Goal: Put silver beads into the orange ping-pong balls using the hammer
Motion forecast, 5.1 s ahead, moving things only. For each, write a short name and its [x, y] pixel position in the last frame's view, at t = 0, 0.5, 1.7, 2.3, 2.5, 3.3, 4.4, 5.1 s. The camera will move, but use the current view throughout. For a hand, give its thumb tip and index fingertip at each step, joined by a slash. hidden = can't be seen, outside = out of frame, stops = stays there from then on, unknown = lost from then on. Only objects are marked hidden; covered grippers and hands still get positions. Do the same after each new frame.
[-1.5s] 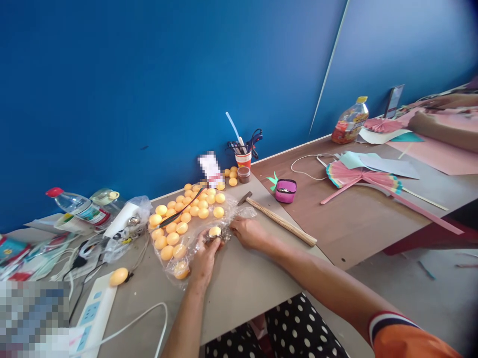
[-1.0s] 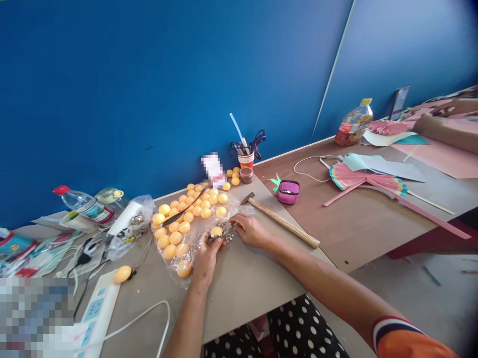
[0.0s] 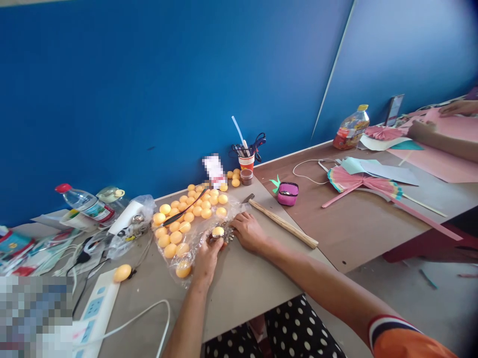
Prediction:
right hand: [233, 230]/[232, 229] [239, 230]/[238, 232] [228, 236]/[228, 235] [227, 238]/[228, 240] [229, 239]/[228, 238] [230, 239]/[231, 237] [246, 224]/[243, 219] [245, 225]/[242, 227]

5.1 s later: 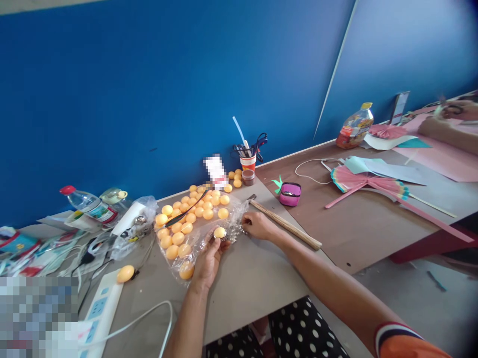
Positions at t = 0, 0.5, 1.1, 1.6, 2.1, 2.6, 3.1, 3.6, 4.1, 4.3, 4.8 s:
right hand: [247, 226]/[243, 228] [235, 235]/[234, 235] [230, 237]/[230, 236] [226, 239]/[227, 238] [229, 239]/[230, 240] [228, 239]/[231, 237] [229, 240]/[231, 240] [224, 255]/[220, 256] [225, 254]/[223, 256] [227, 253]/[224, 256] [231, 234]/[231, 232]

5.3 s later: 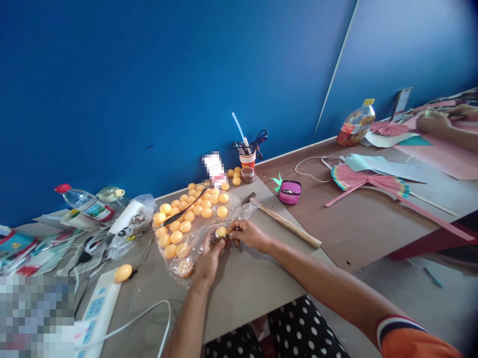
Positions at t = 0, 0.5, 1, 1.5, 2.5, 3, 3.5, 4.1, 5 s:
right hand: [230, 236]/[228, 235] [231, 237]/[229, 235] [233, 237]/[232, 234] [235, 232]/[237, 232] [242, 225]/[238, 225] [239, 226]/[239, 229] [238, 229]/[238, 230] [239, 225]/[235, 226] [231, 234]/[232, 233]

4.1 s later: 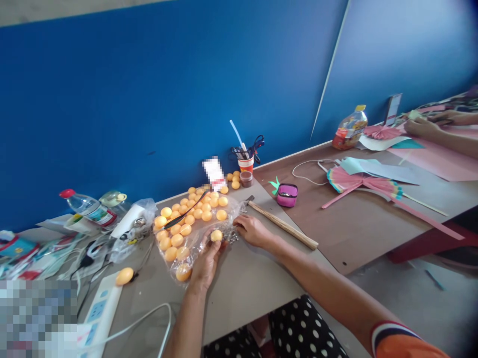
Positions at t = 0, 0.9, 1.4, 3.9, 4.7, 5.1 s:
right hand: [238, 228]/[234, 229] [230, 236]/[231, 236] [229, 236]/[228, 233] [217, 240]/[220, 240] stops

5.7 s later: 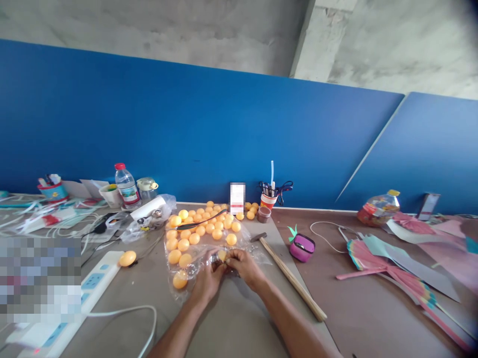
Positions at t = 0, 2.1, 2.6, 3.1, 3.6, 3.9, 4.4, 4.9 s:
right hand: [226, 262]/[227, 264] [232, 258]/[233, 259] [233, 261]/[232, 256] [230, 263]/[231, 261] [232, 265]/[232, 266] [233, 266]/[232, 265] [232, 262]/[235, 260] [242, 280]/[237, 284]

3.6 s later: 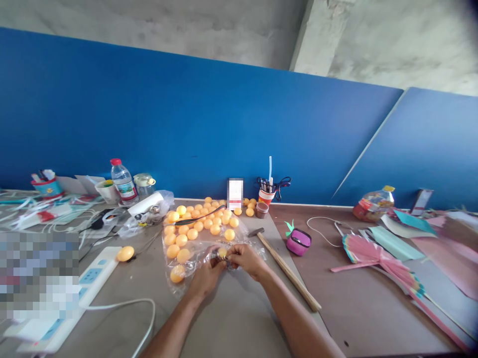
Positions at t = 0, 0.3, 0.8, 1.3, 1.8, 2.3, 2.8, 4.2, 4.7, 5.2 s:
left hand: [223, 260]/[221, 248] [224, 262]/[223, 249] [223, 257]/[220, 246] [219, 252]/[218, 245] [218, 250]/[217, 245] [220, 252]/[219, 244] [223, 256]/[221, 245] stops
right hand: [229, 260]/[228, 260] [229, 260]/[229, 259] [229, 256]/[232, 255] [239, 274]/[234, 277] [231, 267]/[228, 263] [237, 263]/[233, 264] [232, 261]/[232, 260] [234, 246]/[235, 246] [229, 256]/[228, 255] [227, 256]/[227, 256]

